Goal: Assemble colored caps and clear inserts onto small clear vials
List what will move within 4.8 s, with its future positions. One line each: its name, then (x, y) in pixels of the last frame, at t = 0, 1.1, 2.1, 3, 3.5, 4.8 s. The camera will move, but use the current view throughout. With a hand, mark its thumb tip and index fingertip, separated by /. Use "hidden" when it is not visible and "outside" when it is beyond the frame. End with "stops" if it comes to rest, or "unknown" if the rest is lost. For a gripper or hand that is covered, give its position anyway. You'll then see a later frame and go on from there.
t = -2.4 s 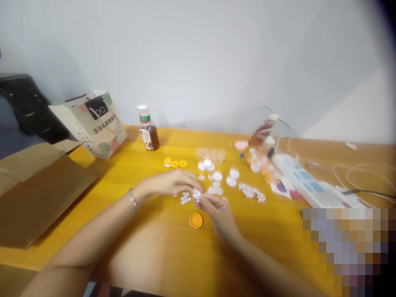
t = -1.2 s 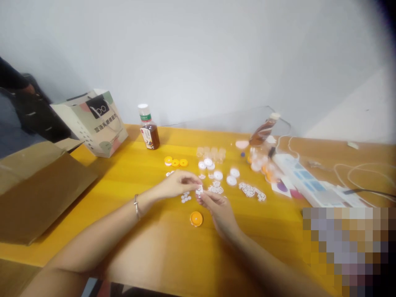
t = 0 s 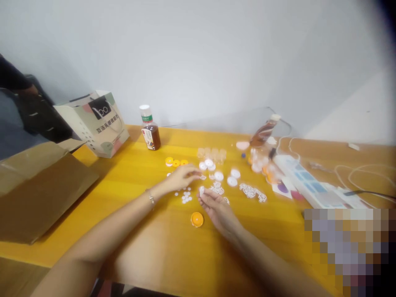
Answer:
white plastic insert assembly: (202, 191) (204, 189) (202, 190) (200, 192) (195, 183) (199, 215)
left hand: (202, 178)/(205, 176) (200, 186)/(200, 181) (201, 190)/(204, 183) (201, 189)/(201, 187) (196, 182)/(195, 180) (199, 219)/(198, 221)
right hand: (203, 196)/(203, 191) (206, 192)/(206, 192) (206, 193)/(204, 192) (203, 194)/(202, 194) (192, 222)/(199, 202) (197, 224)/(198, 213)

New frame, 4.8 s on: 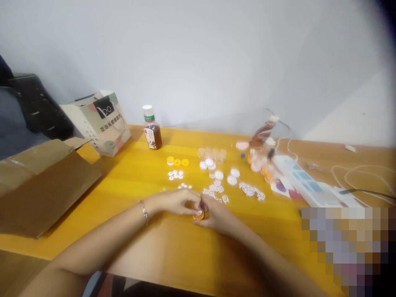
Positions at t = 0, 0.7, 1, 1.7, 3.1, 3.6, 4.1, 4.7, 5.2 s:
white plastic insert assembly: (199, 211) (199, 191) (197, 191) (203, 187) (203, 191) (204, 190) (205, 193) (204, 190) (203, 189)
orange cap with white base: (199, 215) (200, 197) (198, 197) (203, 193) (201, 200) (203, 198) (204, 202) (203, 199) (203, 197)
small clear vial: (202, 153) (202, 153) (203, 152) (201, 174) (204, 189) (204, 188) (206, 191) (205, 188) (204, 187)
left hand: (200, 215)/(198, 217) (198, 159)/(198, 157) (204, 155)/(205, 147) (201, 178)/(203, 169) (203, 192)/(211, 183) (206, 189)/(210, 182) (204, 189)/(210, 184) (205, 188)/(204, 183) (203, 185)/(205, 181)
right hand: (197, 220)/(198, 210) (197, 200)/(197, 197) (196, 201)/(196, 197) (201, 195)/(200, 195) (202, 198)/(200, 202) (204, 196)/(202, 201) (209, 201)/(205, 206) (205, 196)/(204, 202) (207, 195)/(204, 202)

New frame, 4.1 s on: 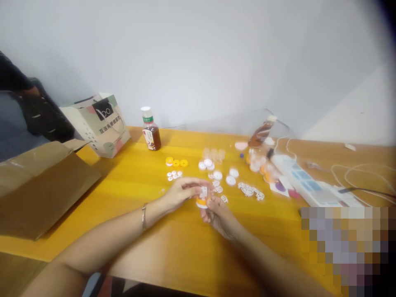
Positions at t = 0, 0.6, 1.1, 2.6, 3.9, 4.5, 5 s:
white plastic insert assembly: (203, 193) (202, 190) (201, 189) (202, 189) (202, 189) (201, 184) (204, 186)
orange cap with white base: (202, 202) (201, 199) (201, 198) (202, 197) (205, 196) (203, 192) (207, 194)
small clear vial: (204, 191) (203, 188) (202, 187) (202, 188) (201, 187) (200, 182) (203, 184)
left hand: (202, 190)/(208, 184) (203, 188)/(202, 183) (201, 186)/(203, 182) (199, 184)/(204, 174) (203, 190)/(204, 190) (202, 184)/(205, 184) (207, 195)/(208, 192)
right hand: (207, 201)/(203, 206) (203, 196)/(202, 202) (205, 195)/(202, 202) (202, 196)/(200, 203) (202, 196)/(201, 203) (208, 192)/(201, 200) (212, 186)/(204, 200)

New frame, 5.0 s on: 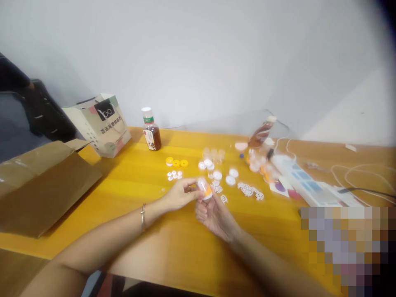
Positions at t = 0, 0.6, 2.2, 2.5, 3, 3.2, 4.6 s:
orange cap with white base: (207, 193) (209, 192) (214, 177) (257, 169) (257, 172) (257, 173) hidden
small clear vial: (202, 183) (202, 183) (219, 178) (260, 162) (262, 166) (262, 166) hidden
left hand: (206, 194)/(208, 191) (208, 194)/(208, 194) (207, 216)/(208, 186) (197, 269)/(214, 236) (198, 269)/(214, 237) (198, 270)/(216, 237) (167, 163)/(168, 158)
right hand: (211, 185)/(203, 199) (216, 189)/(202, 193) (216, 180)/(217, 177) (258, 171)/(264, 169) (259, 172)/(266, 169) (261, 171)/(265, 172) (199, 213)/(206, 221)

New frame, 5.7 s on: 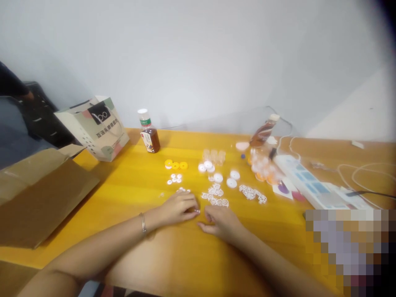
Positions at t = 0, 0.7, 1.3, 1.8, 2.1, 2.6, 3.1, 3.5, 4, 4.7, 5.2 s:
orange disc cap with center hole: (169, 163) (169, 163) (197, 204) (196, 210) (198, 212) (200, 206) (200, 209) (200, 209) (200, 207) (198, 212) (196, 215)
left hand: (200, 213)/(197, 213) (169, 166)/(169, 159) (195, 212)/(201, 201) (197, 216)/(202, 206) (197, 211)/(198, 211) (197, 207)/(198, 206) (192, 206)/(194, 197) (156, 197)/(157, 195) (159, 197)/(160, 199) (193, 210)/(194, 213) (192, 210)/(193, 214)
right hand: (202, 222)/(211, 222) (203, 222)/(212, 222) (203, 221)/(212, 222) (203, 222)/(212, 222) (203, 221)/(214, 222) (201, 212)/(204, 202) (202, 207)/(204, 205) (202, 206)/(204, 204) (202, 205)/(202, 202) (197, 217)/(193, 211) (196, 219)/(191, 213)

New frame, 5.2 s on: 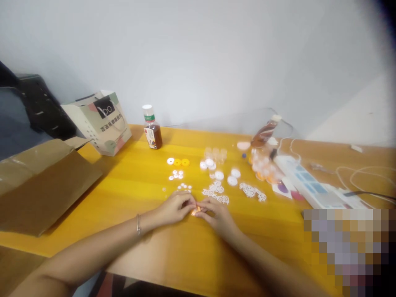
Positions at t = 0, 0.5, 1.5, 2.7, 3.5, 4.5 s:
left hand: (194, 206)/(194, 209) (195, 206)/(193, 210) (187, 216)/(197, 211) (187, 217)/(198, 210) (188, 220)/(197, 214) (194, 208)/(195, 210)

